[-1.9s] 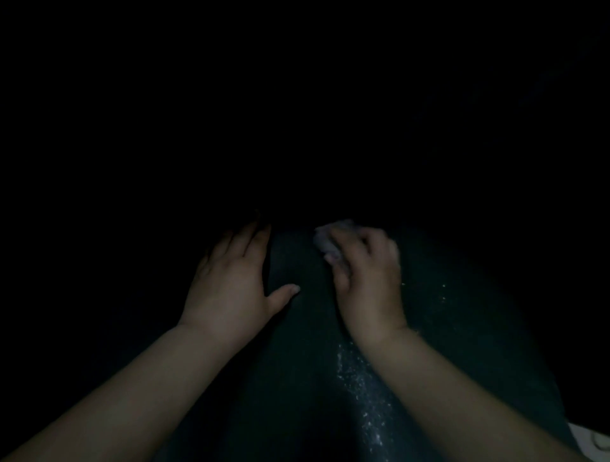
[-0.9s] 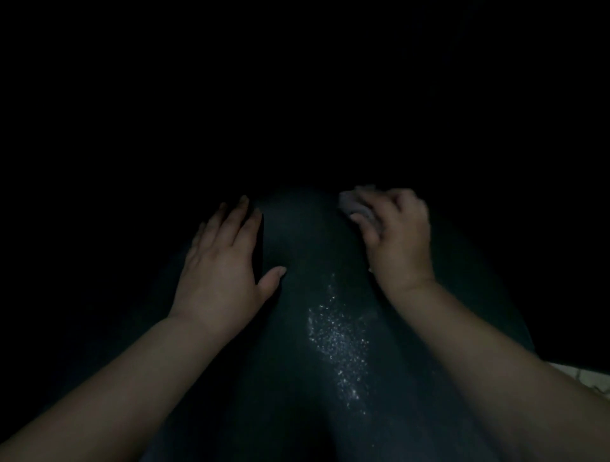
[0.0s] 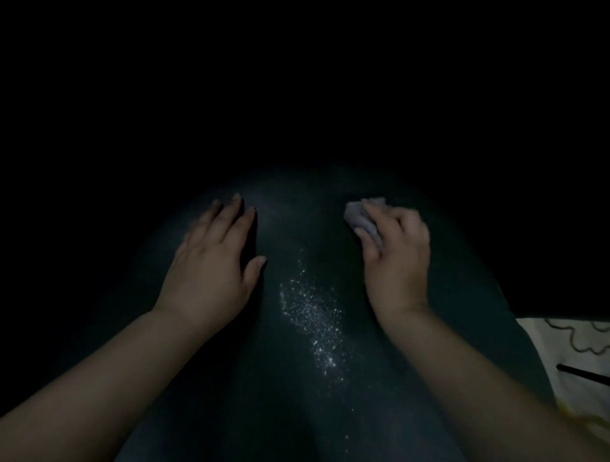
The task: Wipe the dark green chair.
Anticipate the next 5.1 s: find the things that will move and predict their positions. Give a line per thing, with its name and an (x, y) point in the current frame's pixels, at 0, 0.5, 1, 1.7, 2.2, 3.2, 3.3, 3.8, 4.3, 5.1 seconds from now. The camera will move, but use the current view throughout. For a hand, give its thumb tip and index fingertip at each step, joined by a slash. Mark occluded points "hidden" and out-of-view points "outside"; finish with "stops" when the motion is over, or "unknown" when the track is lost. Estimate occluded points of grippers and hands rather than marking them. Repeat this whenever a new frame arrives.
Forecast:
small grey cleaning cloth: (363, 216) (279, 243) (283, 313) (313, 319) (323, 390) (446, 329) (418, 309) (383, 306) (367, 371) (405, 236)
left hand: (264, 258)/(248, 206) (235, 296)/(217, 243) (245, 339)/(224, 285) (273, 405)/(254, 340) (288, 416)/(268, 350) (334, 386)/(315, 323) (334, 374)/(316, 312) (320, 356)/(303, 297) (321, 354)/(303, 296) (267, 385)/(249, 326)
right hand: (364, 234)/(366, 202) (290, 268)/(274, 237) (307, 329)/(280, 307) (322, 339)/(309, 310) (336, 410)/(319, 384) (452, 343)/(453, 313) (421, 326)/(425, 294) (390, 328)/(382, 293) (380, 387)/(366, 353) (406, 236)/(406, 230)

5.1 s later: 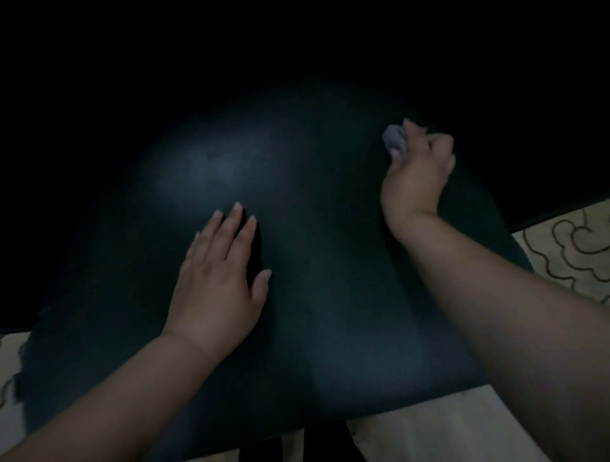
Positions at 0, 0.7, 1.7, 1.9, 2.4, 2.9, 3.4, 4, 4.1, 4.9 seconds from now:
small grey cleaning cloth: (396, 139) (192, 144) (212, 209) hidden hidden hidden hidden hidden hidden hidden
left hand: (265, 272)/(248, 221) (151, 306)/(106, 262) outside unknown
right hand: (397, 137)/(397, 134) (208, 151)/(192, 120) (231, 247)/(181, 132) unknown

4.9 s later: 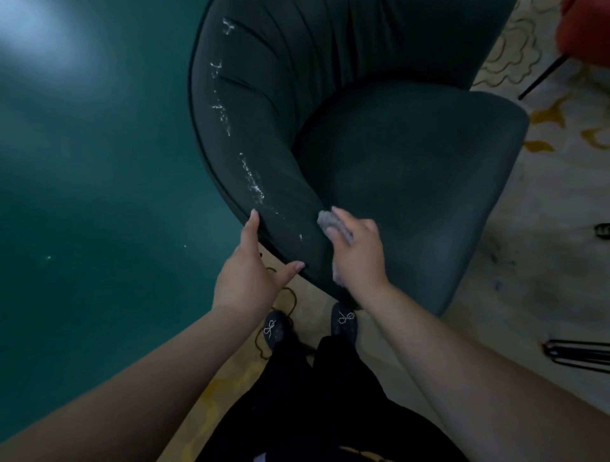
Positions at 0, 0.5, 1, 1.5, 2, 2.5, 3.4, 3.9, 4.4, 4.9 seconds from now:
small grey cleaning cloth: (333, 227) (331, 216) (291, 216) (269, 200) (260, 168) (233, 133) (213, 96) (210, 76) (217, 66) (214, 53)
left hand: (303, 264)/(252, 208) (300, 260)/(242, 201) (276, 236)/(217, 194) (265, 228)/(211, 180) (259, 223)/(207, 173) (232, 184)/(185, 128) (220, 148)/(183, 92) (217, 138)/(183, 85) (215, 125)/(187, 60) (206, 101)/(195, 33)
right hand: (333, 227)/(334, 207) (329, 212)/(330, 192) (291, 219)/(292, 190) (268, 208)/(261, 177) (259, 171)/(253, 144) (237, 141)/(223, 115) (215, 104)/(205, 78) (211, 83)/(197, 61) (217, 77)/(206, 51) (213, 66)/(204, 39)

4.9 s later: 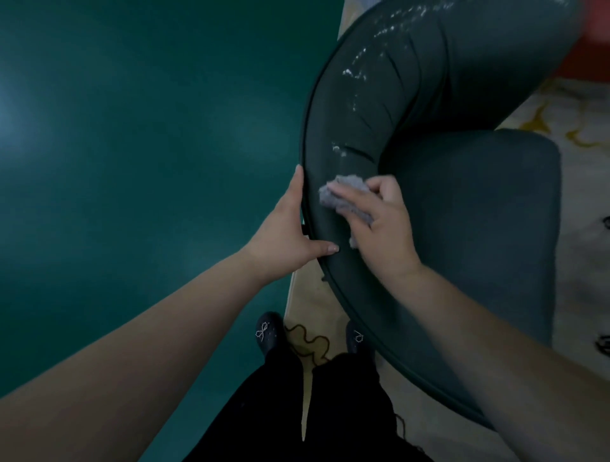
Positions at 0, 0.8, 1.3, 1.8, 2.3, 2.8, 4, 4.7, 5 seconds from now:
small grey cleaning cloth: (344, 195) (341, 128) (347, 130) (351, 119) (349, 95) (364, 53) (388, 29) outside (452, 4)
left hand: (334, 245)/(297, 164) (327, 182)/(292, 113) (329, 157)/(306, 84) (321, 135)/(329, 69) unknown
right hand: (343, 207)/(332, 182) (341, 140)/(335, 109) (346, 140)/(343, 113) (348, 125)/(349, 100) (343, 103)/(344, 75) (364, 54)/(364, 28) (384, 33)/(390, 13) outside (447, 4)/outside

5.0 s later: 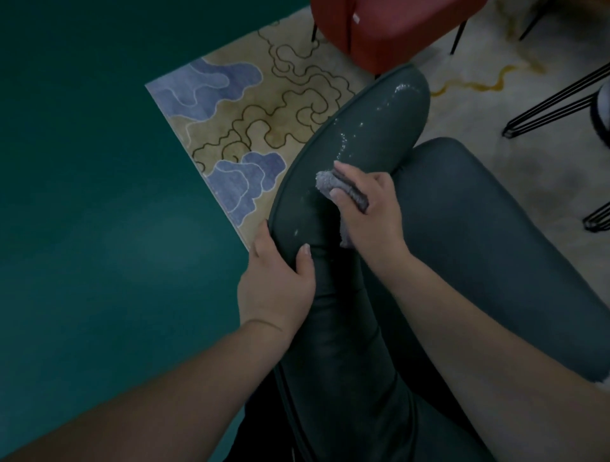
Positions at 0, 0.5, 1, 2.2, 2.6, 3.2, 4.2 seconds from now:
small grey cleaning cloth: (338, 189) (313, 213) (345, 233) (324, 175) (326, 163) (339, 162) (326, 150)
left hand: (304, 245)/(266, 220) (290, 249)/(263, 218) (288, 248)/(262, 218) (316, 247)/(284, 201) (314, 248)/(282, 202) (315, 246)/(282, 201) (313, 246)/(277, 202)
right hand: (334, 192)/(335, 164) (312, 230)/(301, 226) (344, 240)/(336, 222) (321, 180)/(318, 159) (326, 167)/(319, 145) (342, 164)/(334, 144) (323, 157)/(318, 140)

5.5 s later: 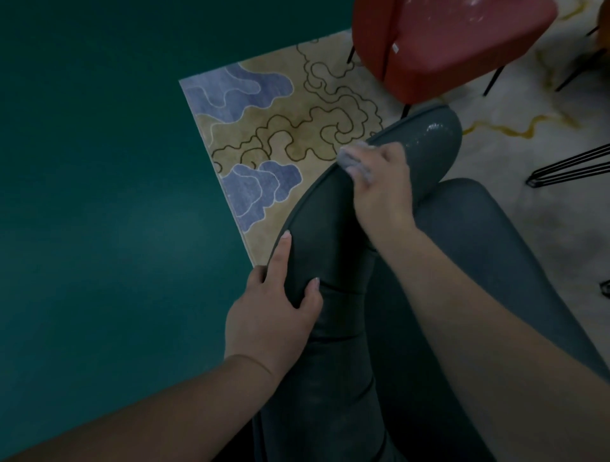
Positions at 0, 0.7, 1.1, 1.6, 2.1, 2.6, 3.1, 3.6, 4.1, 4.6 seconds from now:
small grey cleaning cloth: (354, 162) (356, 154) (349, 173) (333, 177) (354, 205) (408, 194) (439, 143) (456, 130) (438, 124) (417, 135)
left hand: (316, 279)/(286, 228) (315, 280)/(284, 228) (315, 279)/(283, 228) (315, 278)/(285, 228) (314, 276)/(283, 229) (343, 207)/(326, 162) (388, 157)/(382, 119) stops
right hand: (357, 165)/(347, 150) (362, 155)/(349, 145) (354, 176)/(343, 163) (340, 173)/(325, 165) (354, 215)/(347, 193) (409, 192)/(416, 171) (436, 144)/(445, 128) (458, 126)/(472, 113) (435, 132)/(439, 108) (410, 149)/(408, 127)

